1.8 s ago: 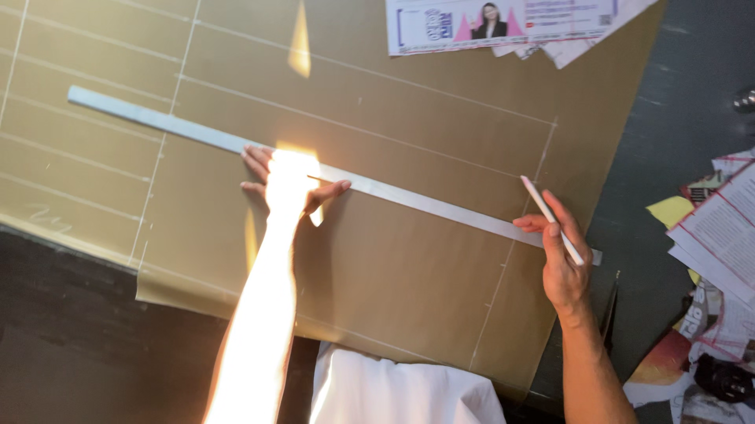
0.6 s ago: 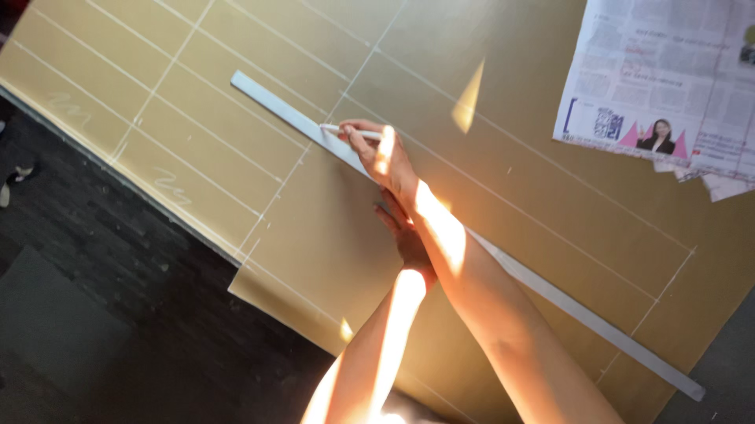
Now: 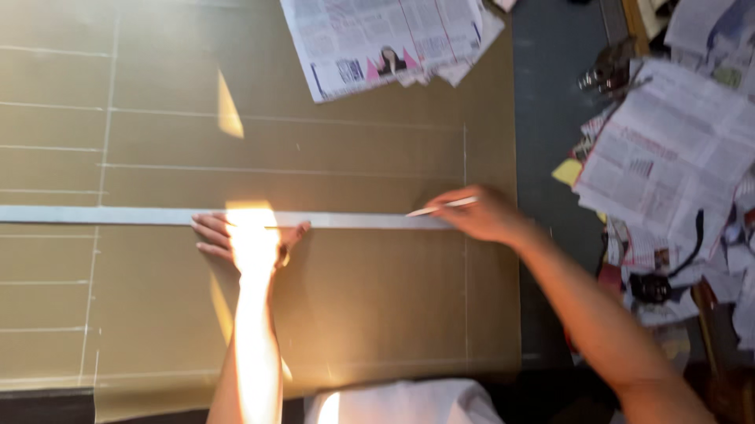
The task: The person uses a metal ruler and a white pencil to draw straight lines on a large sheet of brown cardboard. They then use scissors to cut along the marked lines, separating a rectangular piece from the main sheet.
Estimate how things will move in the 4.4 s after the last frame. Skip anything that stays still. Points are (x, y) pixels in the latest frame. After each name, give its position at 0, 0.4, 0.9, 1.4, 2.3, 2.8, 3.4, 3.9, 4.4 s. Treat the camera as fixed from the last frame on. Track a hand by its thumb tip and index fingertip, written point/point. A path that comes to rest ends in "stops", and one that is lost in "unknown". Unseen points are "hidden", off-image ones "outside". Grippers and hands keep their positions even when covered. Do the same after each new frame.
long metal ruler: (265, 219) (266, 213) (264, 213) (277, 263) (282, 267) (286, 267) (285, 273) (315, 253) (289, 261)
white pencil: (442, 206) (502, 208) (471, 194) (509, 266) (509, 275) (506, 273) (500, 274) (499, 268) (492, 267)
left hand: (310, 222)/(206, 210) (308, 222)/(205, 209) (302, 220)/(202, 206) (283, 255)/(207, 253) (238, 260)/(143, 254) (246, 263)/(143, 252) (249, 274)/(150, 264) (252, 250)/(153, 235) (250, 262)/(151, 250)
right hand: (437, 210)/(431, 206) (497, 209)/(495, 207) (456, 211)/(450, 191) (486, 278)/(491, 260) (488, 284)/(489, 274) (487, 278)/(489, 271) (482, 287)/(482, 277) (484, 278)/(482, 270) (479, 279)/(477, 274)

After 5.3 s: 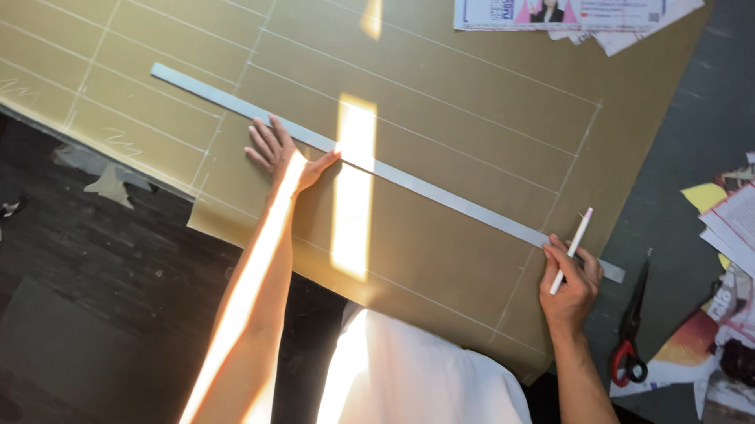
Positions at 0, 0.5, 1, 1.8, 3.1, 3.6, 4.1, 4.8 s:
long metal ruler: (385, 172) (389, 172) (370, 167) (359, 166) (362, 175) (368, 173) (362, 168) (364, 183)
white pencil: (571, 251) (575, 251) (574, 254) (565, 216) (371, 145) (595, 255) (598, 243) (591, 270)
left hand: (341, 157)/(266, 116) (344, 156)/(268, 116) (343, 163)/(269, 122) (348, 166)/(274, 127) (349, 174)/(268, 134) (344, 171)/(269, 132) (342, 166)/(270, 126) (333, 180)/(260, 143)
right hand: (548, 251)/(549, 244) (550, 254)/(549, 246) (551, 255)/(551, 248) (563, 215)/(551, 202) (358, 148)/(359, 153) (583, 247)/(584, 245) (562, 246)/(564, 227) (542, 273)/(558, 259)

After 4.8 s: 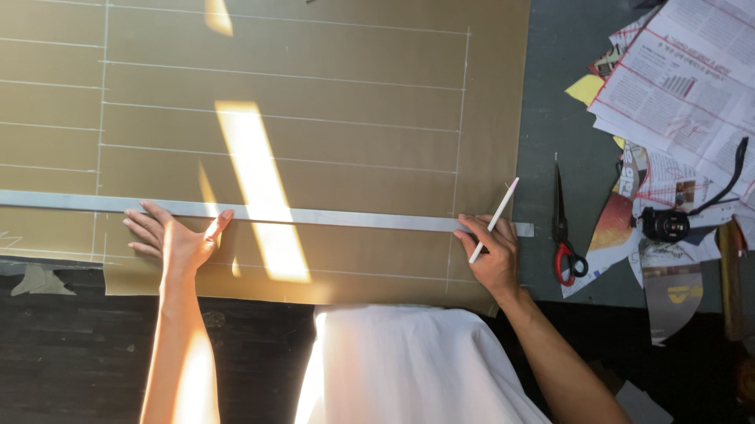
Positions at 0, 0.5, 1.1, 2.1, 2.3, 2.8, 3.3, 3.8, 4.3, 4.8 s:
white pencil: (493, 220) (485, 233) (484, 233) (486, 232) (489, 232) (492, 227) (489, 227) (487, 227) (487, 227) (490, 222)

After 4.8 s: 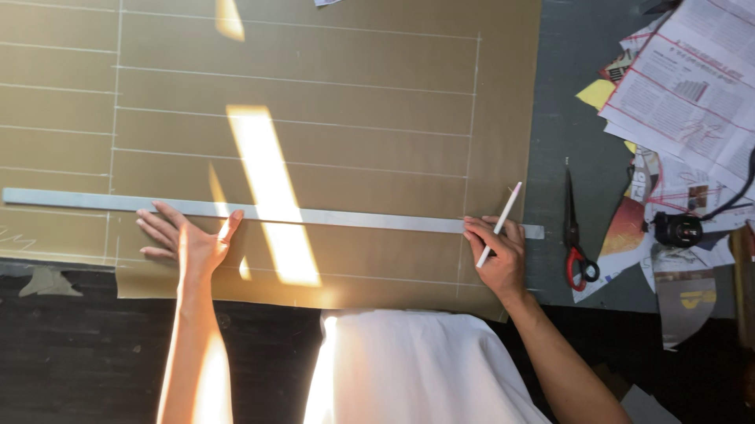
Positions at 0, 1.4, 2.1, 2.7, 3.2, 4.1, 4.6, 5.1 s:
long metal ruler: (274, 213) (276, 220) (270, 224) (272, 222) (299, 229) (268, 228) stops
white pencil: (499, 224) (499, 239) (506, 244) (508, 237) (498, 245) (503, 247) (508, 247) (512, 244)
left hand: (241, 216)/(154, 206) (248, 220)/(160, 205) (250, 224)/(160, 210) (249, 225)/(159, 212) (246, 224)/(149, 213) (253, 229)/(159, 215) (257, 230)/(166, 219) (258, 225)/(233, 229)
right hand: (466, 233)/(468, 224) (468, 246)/(471, 239) (473, 250)/(476, 240) (474, 247)/(476, 238) (463, 254)/(465, 247) (470, 257)/(473, 248) (474, 257)/(476, 247) (478, 253)/(481, 243)

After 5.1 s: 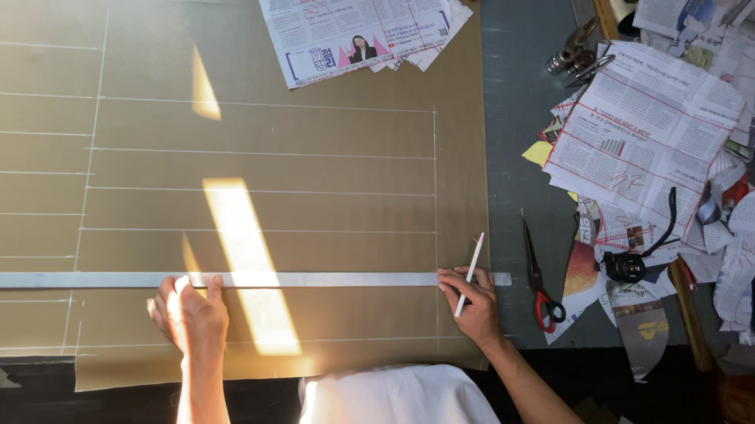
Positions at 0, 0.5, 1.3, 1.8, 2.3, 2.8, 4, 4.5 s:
long metal ruler: (236, 279) (240, 278) (237, 296) (254, 294) (267, 300) (229, 275) (265, 237) (245, 247)
white pencil: (470, 274) (471, 274) (377, 273) (343, 278) (92, 279) (442, 267) (341, 379) (275, 392)
left hand: (221, 280)/(193, 286) (276, 288)/(205, 286) (281, 300)/(197, 293) (206, 297)/(181, 291) (237, 307)/(184, 294) (272, 281)/(197, 277) (272, 243)/(257, 194) (257, 255)/(252, 189)
right hand: (441, 287)/(442, 276) (442, 287)/(443, 276) (383, 271)/(375, 269) (343, 272)/(336, 273) (82, 284)/(89, 284) (435, 267)/(433, 264) (314, 404)/(319, 384) (238, 402)/(249, 387)

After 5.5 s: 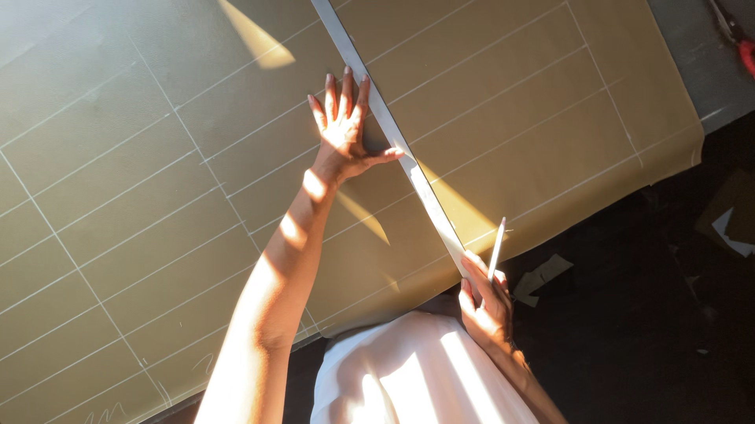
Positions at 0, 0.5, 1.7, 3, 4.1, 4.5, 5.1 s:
long metal ruler: (388, 127) (393, 135) (386, 105) (397, 114) (545, 8) outside outside
white pencil: (497, 250) (497, 250) (496, 244) (372, 13) (627, 222) (754, 69) outside
left hand: (402, 162)/(365, 79) (404, 162)/(364, 81) (408, 160)/(366, 70) (404, 151)/(368, 52) (396, 208)/(377, 180) (408, 215)/(398, 193) (407, 227)/(385, 213)
right hand: (467, 282)/(466, 260) (468, 282)/(469, 261) (464, 279)/(465, 258) (376, 13)/(380, 35) (621, 266)/(617, 247) (741, 97)/(730, 77) outside

